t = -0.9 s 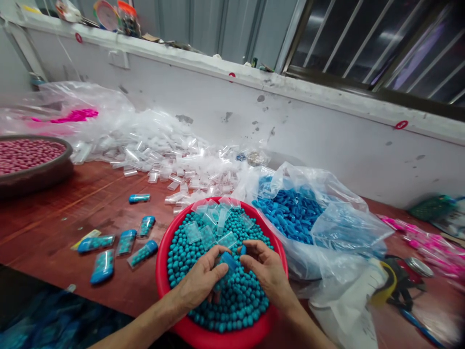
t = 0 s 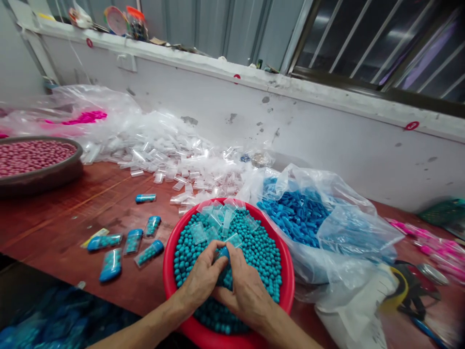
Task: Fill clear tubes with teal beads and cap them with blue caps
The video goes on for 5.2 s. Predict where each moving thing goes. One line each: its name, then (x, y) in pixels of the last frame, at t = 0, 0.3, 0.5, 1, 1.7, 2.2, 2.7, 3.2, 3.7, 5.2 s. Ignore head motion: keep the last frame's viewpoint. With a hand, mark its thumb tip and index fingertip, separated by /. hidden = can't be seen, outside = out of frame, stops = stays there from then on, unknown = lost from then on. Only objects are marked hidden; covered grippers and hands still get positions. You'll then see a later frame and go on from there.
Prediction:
bead-filled tube with blue cap: (225, 262) (168, 226) (151, 225) (167, 212) stops
clear plastic tube: (233, 240) (233, 240) (230, 244) (251, 258) (251, 262) (252, 264) (252, 276) (242, 273) (242, 277) (228, 280)
handful of blue caps: hidden hidden hidden hidden hidden hidden hidden (277, 213) (273, 225) (258, 234)
left hand: (229, 258)/(233, 250) (173, 224)/(173, 212) (158, 221)/(154, 205) (228, 284)/(242, 282) (242, 283)/(237, 282) (251, 263)/(249, 260) (255, 275)/(250, 274) (244, 264)/(236, 264) (245, 264)/(237, 265) (238, 272)/(236, 274)
right hand: (215, 288)/(223, 245) (246, 248)/(238, 236) (235, 250)/(228, 242) (258, 258)/(255, 256) (253, 264)/(250, 262) (252, 248)/(246, 246) (250, 262)/(238, 260) (278, 221)/(277, 210) (272, 225)/(266, 212) (243, 279)/(233, 260)

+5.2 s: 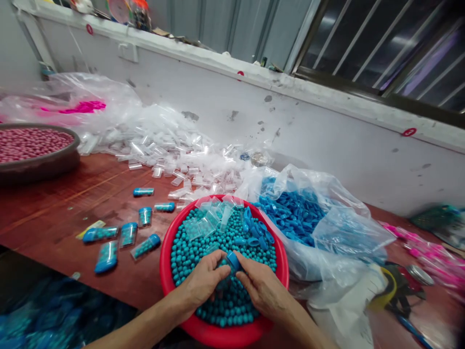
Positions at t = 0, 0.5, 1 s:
blue tube cap: (233, 261) (228, 259) (224, 259)
left hand: (235, 267)/(233, 269) (233, 262)/(232, 252) (232, 261)/(229, 254)
right hand: (239, 274)/(230, 255) (236, 267)/(224, 267) (231, 264)/(222, 262)

